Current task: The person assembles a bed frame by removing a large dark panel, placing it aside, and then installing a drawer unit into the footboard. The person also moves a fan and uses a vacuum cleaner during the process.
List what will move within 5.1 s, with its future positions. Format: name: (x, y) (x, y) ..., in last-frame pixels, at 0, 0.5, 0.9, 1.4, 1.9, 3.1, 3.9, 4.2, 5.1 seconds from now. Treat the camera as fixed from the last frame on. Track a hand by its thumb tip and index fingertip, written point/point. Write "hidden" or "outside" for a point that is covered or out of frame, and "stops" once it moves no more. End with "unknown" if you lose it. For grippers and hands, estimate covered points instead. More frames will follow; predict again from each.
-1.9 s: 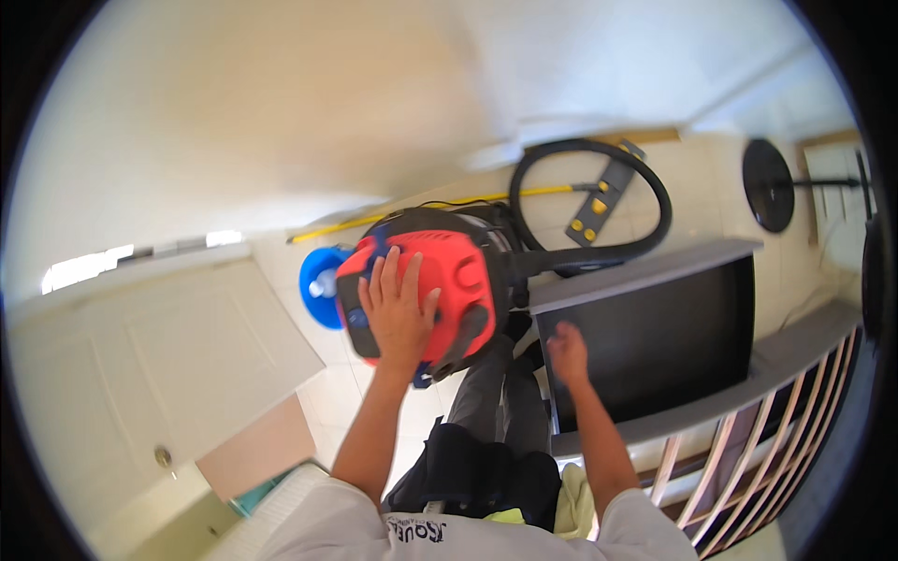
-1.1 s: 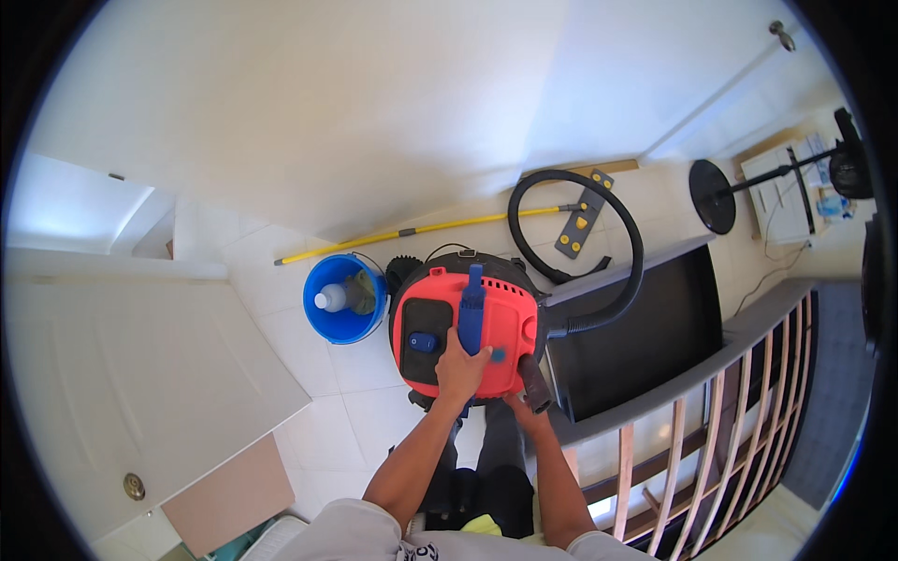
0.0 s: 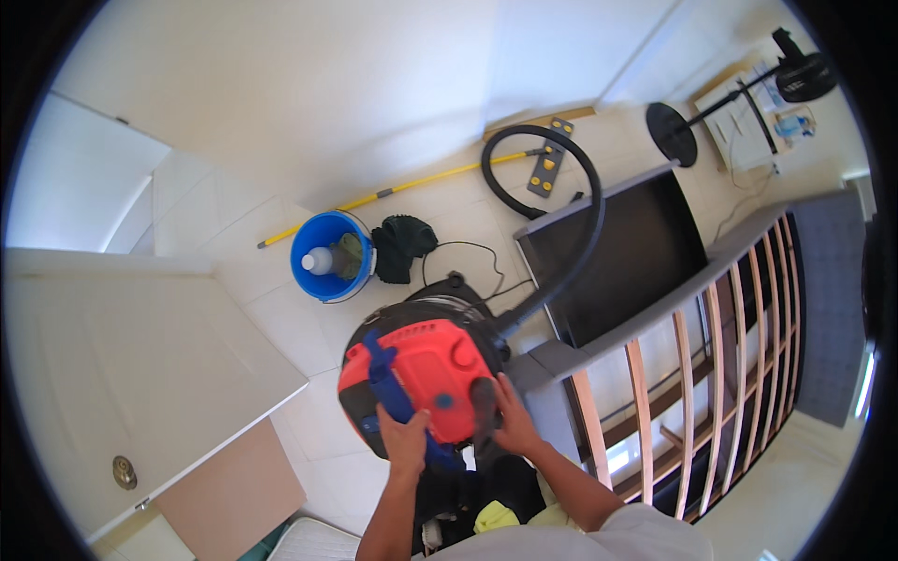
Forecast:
red and steel canister vacuum cleaner: (421, 376) (353, 393) (347, 395) (345, 392) (352, 396) stops
black vacuum hose: (592, 182) (592, 182) (592, 182) (522, 204) (428, 103) hidden (585, 266) stops
left hand: (424, 412)/(403, 400) (329, 431)/(312, 419) (315, 423)/(298, 413) (295, 383)/(277, 370) (418, 100)/(437, 120) (466, 109)/(461, 112) (562, 91)/(564, 96) (601, 134)/(606, 142) (604, 181)/(602, 194)
right hand: (479, 429)/(495, 380) (484, 429)/(486, 394) (564, 367)/(575, 344) (515, 221)/(528, 226) (472, 225)/(465, 206) (807, 97)/(808, 85) (836, 158)/(842, 150) (644, 227)/(645, 237) (528, 216)/(530, 220)

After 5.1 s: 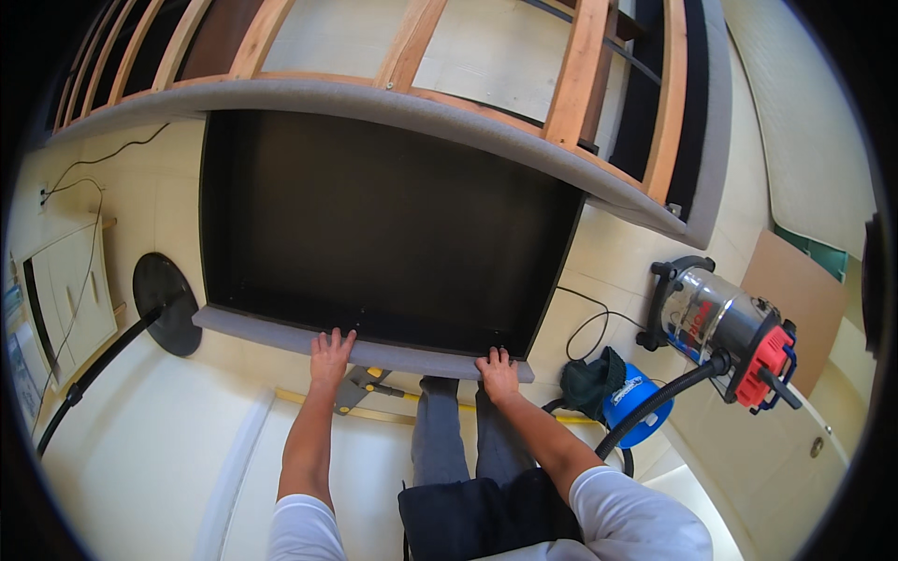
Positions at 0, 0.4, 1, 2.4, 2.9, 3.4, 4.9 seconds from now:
black drawer with grey front: (382, 238) (385, 239) (364, 239) (406, 217) (399, 241) (388, 242) (399, 223)
left hand: (341, 350)/(352, 331) (336, 348)/(349, 331) (348, 349)/(359, 330) (309, 321)/(308, 317) (321, 351)/(319, 350) (324, 350)/(319, 346) (455, 362)/(412, 356)
right hand: (487, 370)/(485, 360) (481, 373)/(479, 362) (503, 370)/(497, 359) (535, 279)/(541, 269) (530, 307)/(536, 298) (536, 306)/(541, 296) (587, 328)/(580, 320)

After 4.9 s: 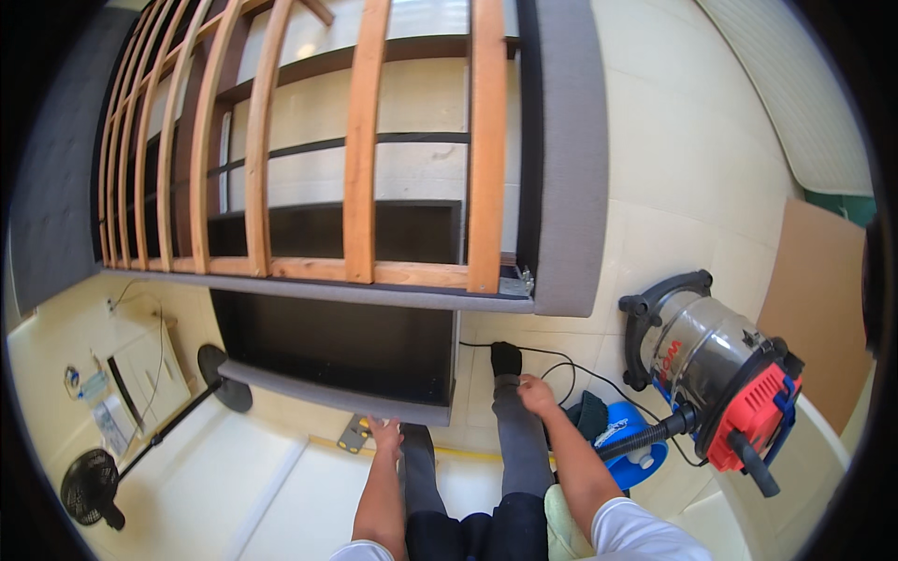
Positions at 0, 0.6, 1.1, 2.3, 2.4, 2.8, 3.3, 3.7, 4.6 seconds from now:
black drawer with grey front: (340, 323) (340, 323) (340, 323) (340, 323) (340, 323) (340, 323) (340, 323) (353, 324) (362, 316)
left hand: (395, 420)/(367, 415) (347, 426)/(328, 436) (283, 457)/(264, 439) (201, 389)/(203, 372) (203, 391)/(206, 375) (203, 391)/(208, 376) (223, 418)/(227, 403) (261, 404)/(265, 380) (272, 385)/(285, 368)
right hand: (521, 388)/(520, 378) (473, 358)/(472, 359) (497, 418)/(499, 414) (373, 497)/(378, 494) (371, 500)/(377, 497) (374, 503)/(380, 500) (421, 483)/(426, 480) (390, 415)/(403, 413) (372, 399)/(382, 395)

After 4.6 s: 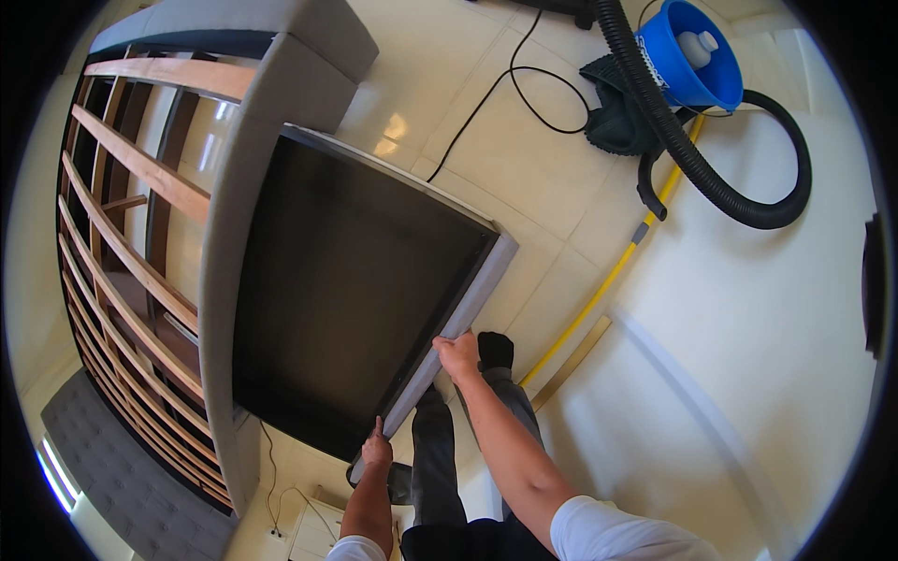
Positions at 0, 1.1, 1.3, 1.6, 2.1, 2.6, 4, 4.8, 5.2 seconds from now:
black drawer with grey front: (358, 295) (367, 298) (353, 304) (342, 314) (369, 320) (375, 340) (308, 478) (138, 273) (146, 233)
left hand: (382, 442)/(376, 416) (403, 445)/(398, 418) (407, 444)/(399, 421) (341, 448)/(319, 454) (348, 442)/(344, 442) (359, 469)/(353, 468) outside (158, 456)/(156, 452) (153, 405)/(151, 404)
right hand: (437, 340)/(449, 328) (464, 341)/(478, 328) (483, 302)/(515, 275) (466, 225)/(478, 193) (478, 192)/(479, 179) (505, 203)/(505, 187) unknown

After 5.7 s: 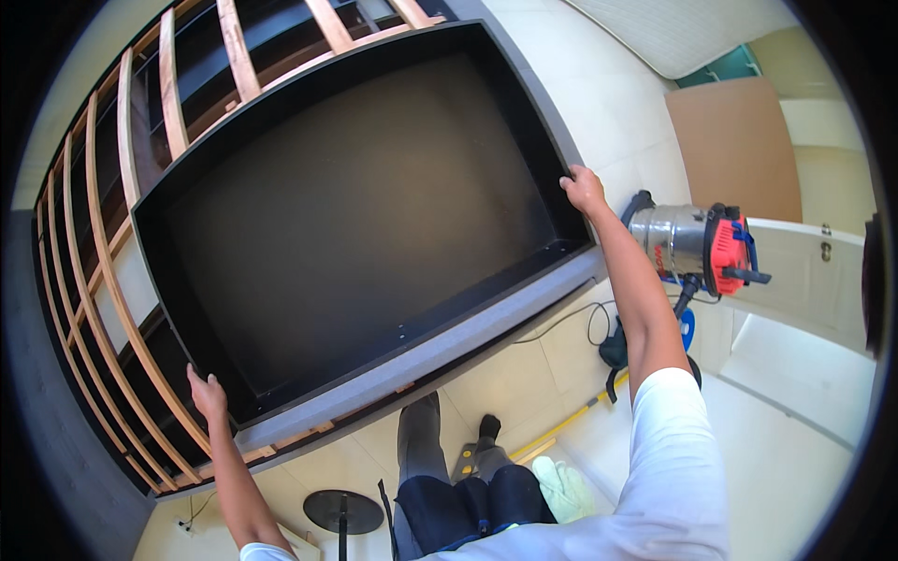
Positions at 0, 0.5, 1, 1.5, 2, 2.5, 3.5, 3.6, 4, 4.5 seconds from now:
black drawer with grey front: (358, 231) (347, 210) stops
right hand: (562, 182)/(567, 170) (684, 328)/(693, 318) (681, 400)/(687, 391) (663, 430)/(667, 423) (658, 382)/(656, 376) (582, 389)/(579, 379) (368, 473)/(366, 460) (354, 479)/(352, 467) (274, 455)/(272, 446) (246, 469)/(243, 461)

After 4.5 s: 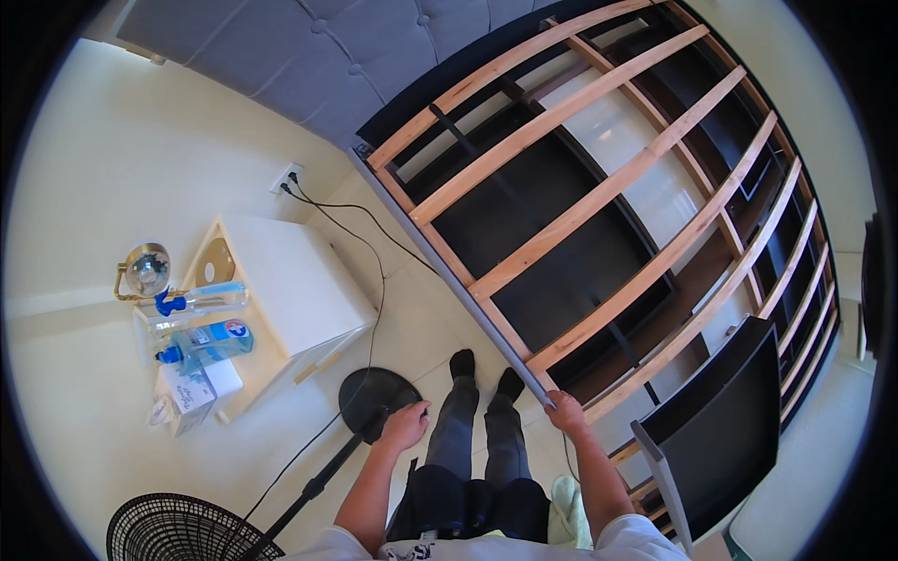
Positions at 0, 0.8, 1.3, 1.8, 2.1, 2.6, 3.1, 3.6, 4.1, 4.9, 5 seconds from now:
black drawer with grey front: (547, 252) (547, 252) (521, 235) (512, 248) (506, 257) (507, 266) (465, 287) (466, 296) (468, 298) (540, 265) (540, 261)
left hand: (427, 418)/(429, 404) (479, 350)/(478, 342) (485, 317)/(475, 312) (478, 307)/(448, 298) (475, 317)/(450, 303) (471, 312)/(452, 300) (428, 355)/(417, 341) (430, 347)/(415, 335) (432, 344)/(417, 332) (459, 294)/(471, 291) (458, 294)/(471, 291)
right hand: (547, 405)/(549, 395) (523, 304)/(521, 317) (507, 302)/(502, 309) (527, 298)/(529, 303) (524, 333)/(536, 318) (509, 360)/(528, 337) (513, 360)/(529, 338) (512, 355)/(529, 337) (510, 354)/(528, 338) (502, 357)/(521, 339) (501, 356)/(520, 338)

